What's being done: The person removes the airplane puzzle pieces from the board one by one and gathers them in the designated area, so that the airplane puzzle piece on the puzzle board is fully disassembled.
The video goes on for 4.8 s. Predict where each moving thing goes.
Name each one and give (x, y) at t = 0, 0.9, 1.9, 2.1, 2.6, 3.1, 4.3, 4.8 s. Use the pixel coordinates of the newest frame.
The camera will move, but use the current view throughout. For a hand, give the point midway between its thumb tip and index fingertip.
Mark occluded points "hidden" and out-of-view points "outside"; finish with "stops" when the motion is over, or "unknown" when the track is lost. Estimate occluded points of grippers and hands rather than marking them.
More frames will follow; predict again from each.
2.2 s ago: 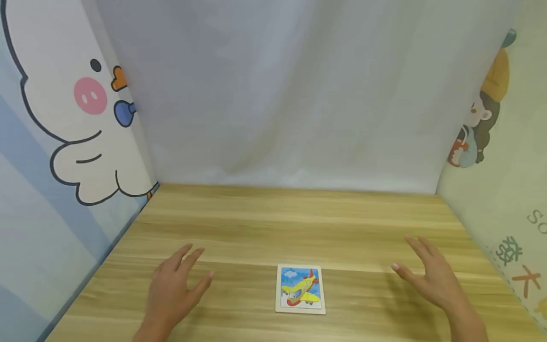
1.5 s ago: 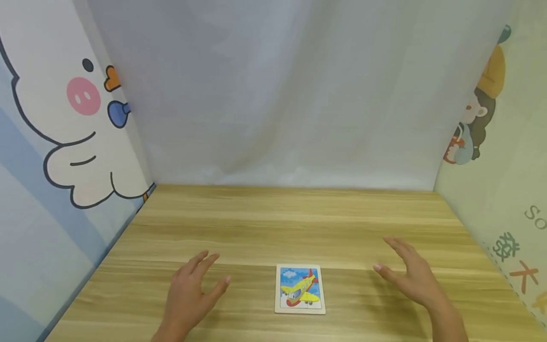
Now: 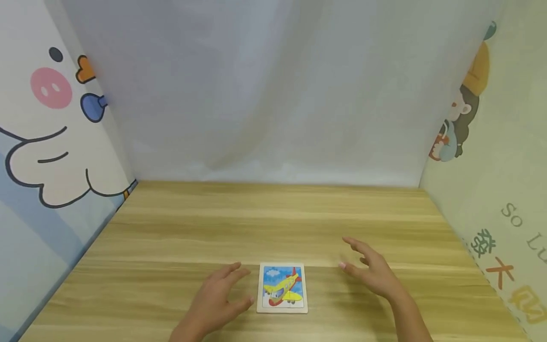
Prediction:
left hand: (250, 278) (264, 288) (268, 291) (269, 293) (271, 295) (271, 290) (268, 292) (267, 289)
right hand: (334, 245) (301, 255) (273, 258) (271, 261) (272, 268) (271, 267) stops

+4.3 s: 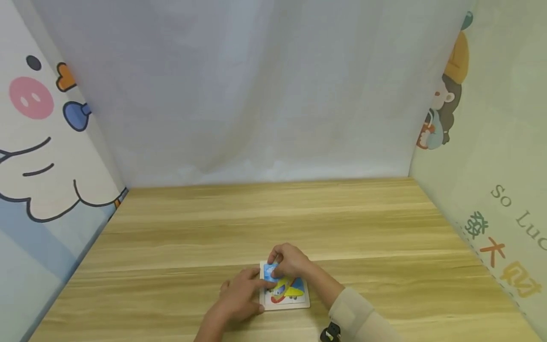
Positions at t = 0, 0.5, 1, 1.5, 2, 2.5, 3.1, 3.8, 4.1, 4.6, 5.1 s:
blue puzzle piece with white cloud: (270, 271) (270, 269) (269, 263) (268, 260) (279, 254) (287, 250) (293, 245) (296, 234) stops
left hand: (267, 290) (266, 287) (266, 288) (264, 287) (264, 287) (264, 286) (269, 289) (286, 300) (292, 304) stops
right hand: (269, 265) (267, 262) (269, 254) (269, 251) (278, 246) (284, 241) (291, 235) (294, 226) (294, 224) (292, 223) (290, 223)

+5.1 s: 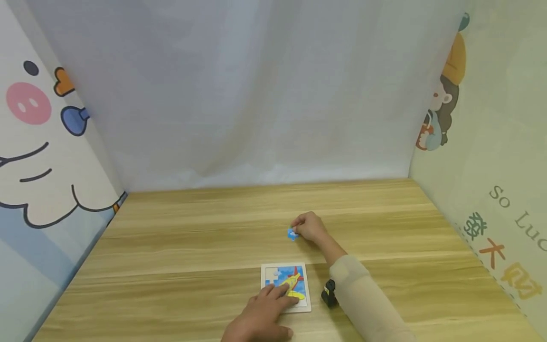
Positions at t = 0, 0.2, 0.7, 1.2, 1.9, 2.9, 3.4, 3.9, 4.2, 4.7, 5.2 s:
right hand: (289, 225) (289, 225) (293, 223) (293, 236) (279, 252) (278, 265) stops

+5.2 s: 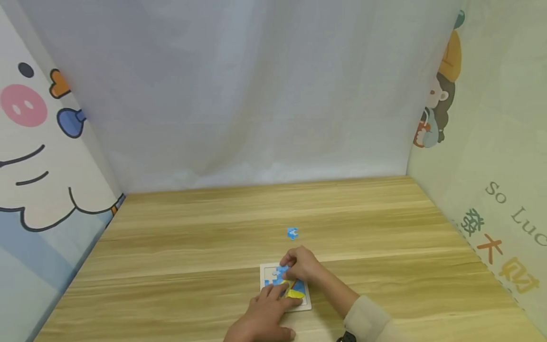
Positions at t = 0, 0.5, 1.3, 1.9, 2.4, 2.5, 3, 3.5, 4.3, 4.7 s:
blue sky puzzle piece: (281, 272) (282, 271) (279, 268) (279, 270) (280, 269) (280, 268) (281, 267) (281, 268) (286, 263) (294, 258)
right hand: (279, 265) (279, 266) (276, 263) (277, 263) (279, 261) (279, 262) (281, 260) (281, 263) (285, 258) (291, 251)

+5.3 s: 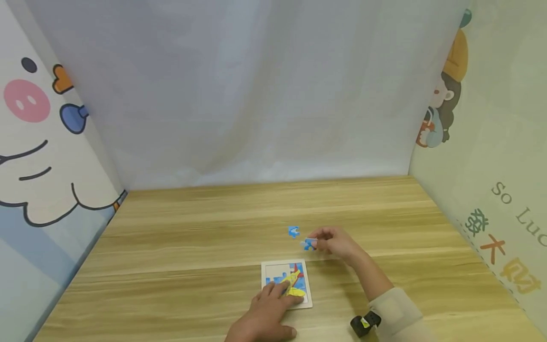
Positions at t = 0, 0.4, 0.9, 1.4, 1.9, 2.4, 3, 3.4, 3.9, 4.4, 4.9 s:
blue sky puzzle piece: (309, 244) (315, 240) (320, 234) (318, 228) stops
right hand: (306, 237) (313, 232) (317, 227) (315, 221) (315, 221) (311, 221) (310, 221) (312, 220) (314, 223) (312, 230) (306, 237)

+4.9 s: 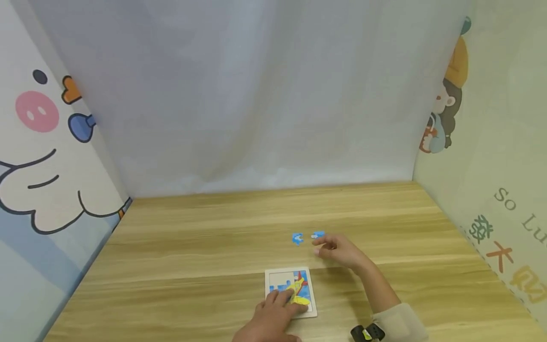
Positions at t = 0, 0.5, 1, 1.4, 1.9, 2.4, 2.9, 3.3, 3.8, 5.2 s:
puzzle piece with red airplane tail: (300, 276) (300, 276) (300, 276) (299, 275) (300, 275) (301, 275) (302, 271) (304, 269) (304, 267) (325, 254)
right hand: (309, 243) (305, 256) (299, 267) (297, 271) (298, 271) (298, 270) (300, 264) (301, 262) (302, 259) (321, 246)

